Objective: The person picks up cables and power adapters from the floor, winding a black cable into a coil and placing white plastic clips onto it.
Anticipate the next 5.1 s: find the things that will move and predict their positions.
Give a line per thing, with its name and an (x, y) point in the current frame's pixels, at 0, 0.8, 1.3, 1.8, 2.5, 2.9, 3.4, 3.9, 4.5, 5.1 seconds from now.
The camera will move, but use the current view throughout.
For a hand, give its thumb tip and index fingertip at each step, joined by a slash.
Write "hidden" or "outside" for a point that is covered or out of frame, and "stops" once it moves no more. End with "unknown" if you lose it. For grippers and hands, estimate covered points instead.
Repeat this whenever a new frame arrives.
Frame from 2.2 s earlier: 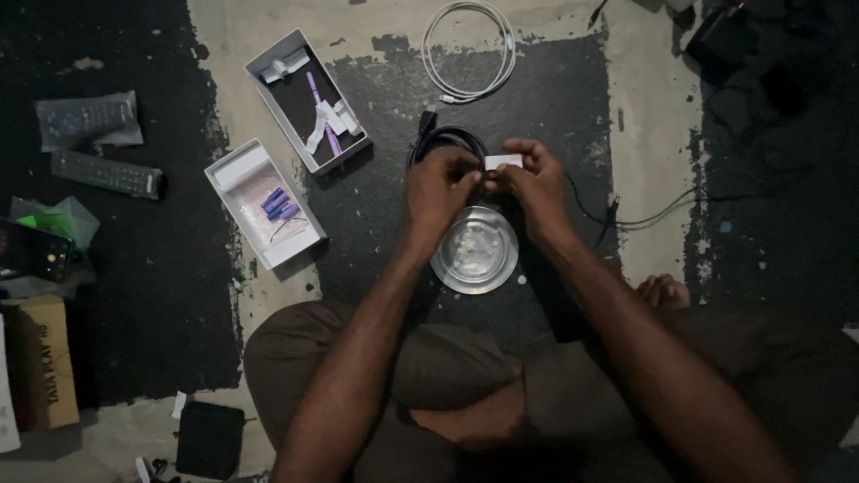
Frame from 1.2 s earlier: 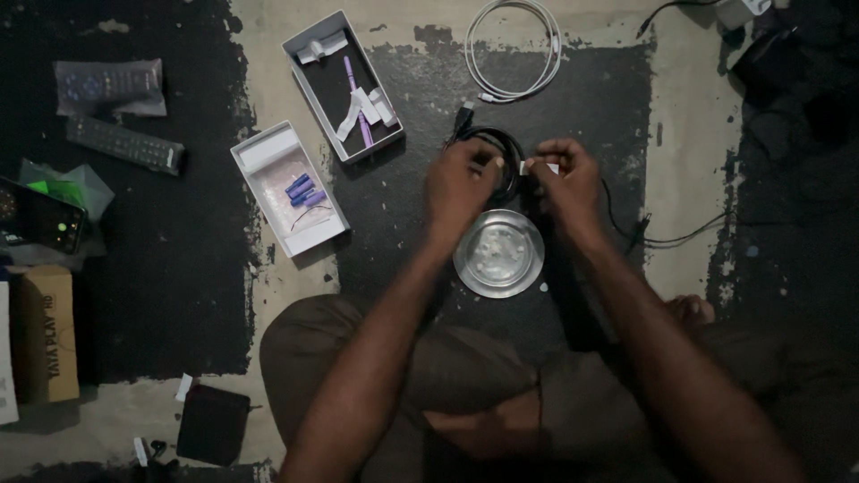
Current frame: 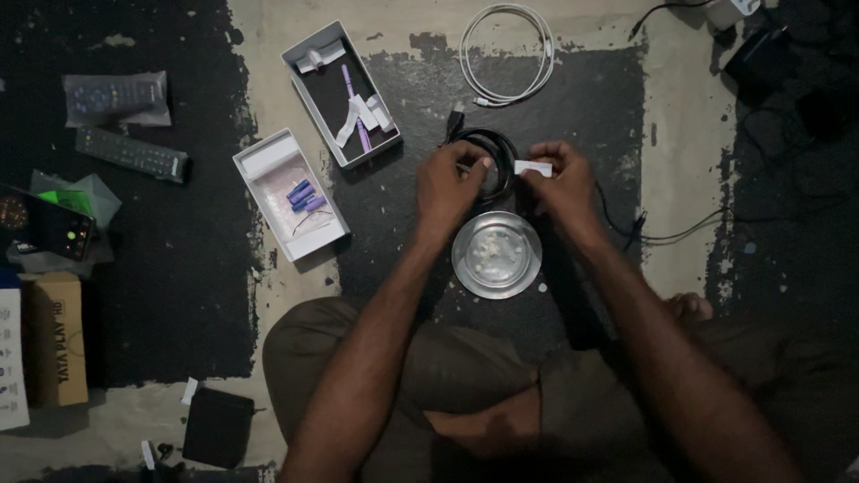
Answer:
coiled black HDMI cable with white label: (487, 158) (484, 173) (476, 171) (478, 138) (315, 314) outside outside outside (77, 336) outside
left hand: (487, 161)/(483, 158) (467, 156)/(461, 153) (449, 172)/(424, 167) (444, 147)/(429, 152) (314, 310)/(308, 309) outside/(222, 480) outside outside (90, 351)/(87, 363) (101, 447)/(108, 438)
right hand: (524, 172)/(533, 150) (556, 158)/(554, 152) (593, 129)/(603, 136) (629, 106)/(594, 140) (407, 309)/(389, 280) (312, 453)/(289, 418) (311, 473)/(295, 450) (306, 441)/(291, 411) (200, 352)/(205, 345) (147, 402)/(161, 396)

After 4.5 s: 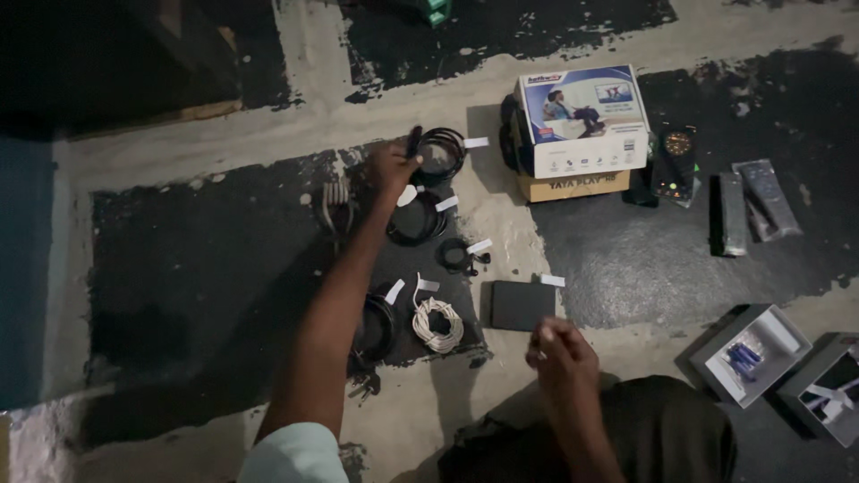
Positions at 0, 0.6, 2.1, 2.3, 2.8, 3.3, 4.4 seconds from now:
coiled black HDMI cable with white label: (438, 153) (420, 171) hidden hidden hidden hidden hidden
left hand: (420, 159)/(406, 155) (426, 240)/(425, 238) outside outside outside outside outside
right hand: (549, 333)/(545, 327) (562, 338)/(556, 340) outside outside outside outside outside

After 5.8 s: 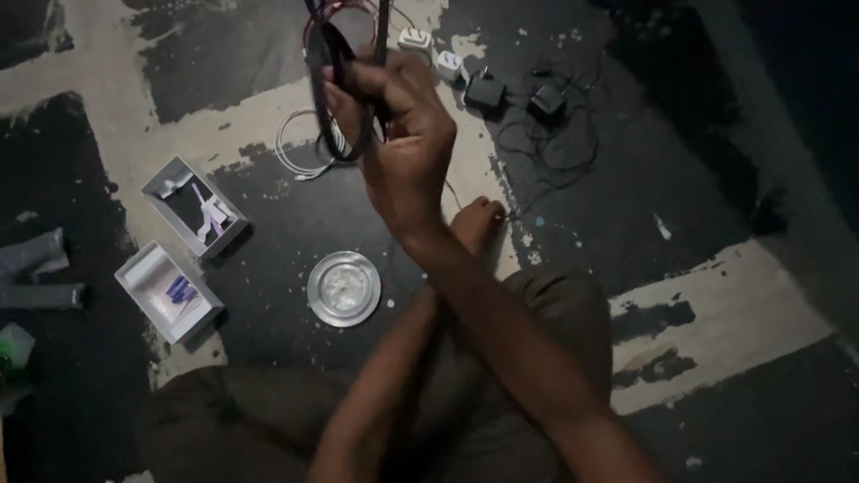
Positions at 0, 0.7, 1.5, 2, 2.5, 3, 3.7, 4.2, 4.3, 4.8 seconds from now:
black RCA cable with colored plugs: (341, 87) (356, 128) (320, 196) (310, 207) (286, 223) (284, 236) (267, 207) (267, 229) stops
thin black adapter cord: (486, 215) (407, 202) stops
left hand: (490, 225)/(496, 213) (332, 253)/(338, 246) (287, 233)/(280, 215) (298, 220)/(321, 230) (271, 219)/(287, 214) (263, 238)/(268, 259) (143, 216)/(151, 200) (251, 226)/(266, 209) (260, 230)/(279, 213) (220, 222)/(247, 215)
right hand: (332, 96)/(336, 77) (366, 131)/(362, 111) (335, 174)/(314, 160) (285, 193)/(279, 178) (271, 224)/(257, 219) (287, 245)/(271, 204) (323, 176)/(315, 167) (281, 232)/(274, 220) (269, 236)/(258, 209) (294, 223)/(285, 198)

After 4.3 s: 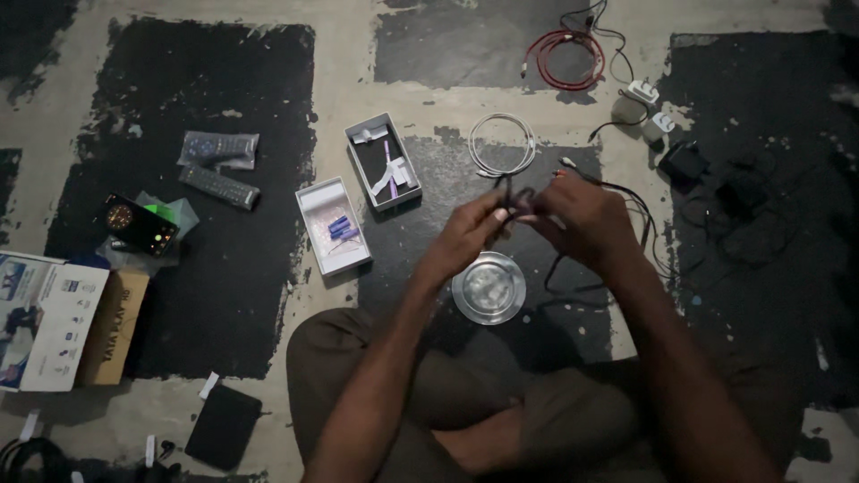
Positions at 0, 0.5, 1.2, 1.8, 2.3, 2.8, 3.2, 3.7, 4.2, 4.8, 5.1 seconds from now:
black RCA cable with colored plugs: (521, 208) (519, 210) (533, 216) (524, 219) (516, 201) (508, 185) (467, 174) (513, 243) (537, 207) (585, 203) (568, 231)
left hand: (504, 212)/(519, 203) (481, 192)/(500, 195) (482, 200)/(495, 218) (498, 208)/(506, 223) (488, 196)/(511, 220) (445, 175)/(469, 182) (386, 156)/(404, 149) (495, 197)/(507, 192) (488, 207)/(501, 205) (528, 221)/(544, 244) (538, 280)/(519, 303)
right hand: (526, 221)/(537, 195) (550, 219)/(551, 194) (568, 233)/(572, 198) (530, 226)/(521, 214) (535, 203)/(525, 192) (539, 197)/(533, 180) (549, 202)/(543, 189) (548, 246)/(534, 238) (545, 214)/(542, 229) (639, 177)/(575, 200) (614, 204)/(561, 192)

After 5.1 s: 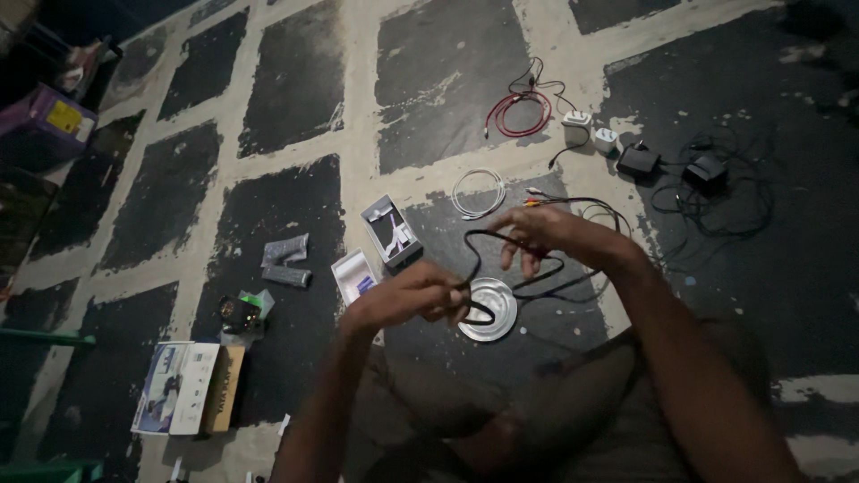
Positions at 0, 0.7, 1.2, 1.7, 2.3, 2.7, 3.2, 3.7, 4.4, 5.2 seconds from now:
black RCA cable with colored plugs: (483, 255) (463, 261) (460, 221) (465, 208) (398, 191) (449, 169) (406, 185) (488, 261) (505, 319) (452, 246)
left hand: (455, 296)/(454, 320) (425, 253)/(427, 270) (393, 221)/(403, 241) (395, 224)/(408, 223) (314, 184)/(321, 174) (349, 176)/(362, 167) (330, 159)/(338, 150) (476, 267)/(497, 262) (481, 303)/(489, 335) (388, 249)/(396, 258)
right hand: (511, 225)/(490, 229) (473, 261)/(460, 243) (480, 229)/(477, 204) (495, 212)/(491, 213) (515, 218)/(512, 207) (563, 196)/(552, 197) (559, 274)/(556, 257) (536, 290)/(537, 313) (506, 334)/(495, 307) (540, 276)/(532, 258)

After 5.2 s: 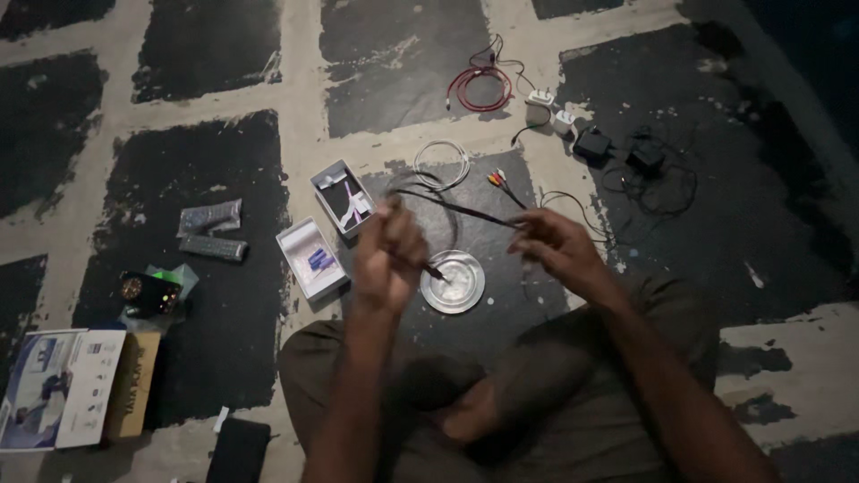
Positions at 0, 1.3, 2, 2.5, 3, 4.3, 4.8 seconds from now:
black RCA cable with colored plugs: (443, 209) (449, 235) (466, 247) (462, 239) (392, 203) (480, 240) (455, 231)
left hand: (379, 208)/(389, 218) (439, 216)/(456, 221) (454, 226)/(458, 246) (441, 220)/(445, 242) (347, 205)/(353, 210) (473, 232)/(482, 250) (414, 208)/(425, 224)
right hand: (522, 242)/(514, 225) (506, 242)/(512, 252) (466, 237)/(470, 198) (482, 235)/(469, 218) (510, 191)/(503, 177) (505, 230)/(508, 216) (483, 204)/(462, 219)

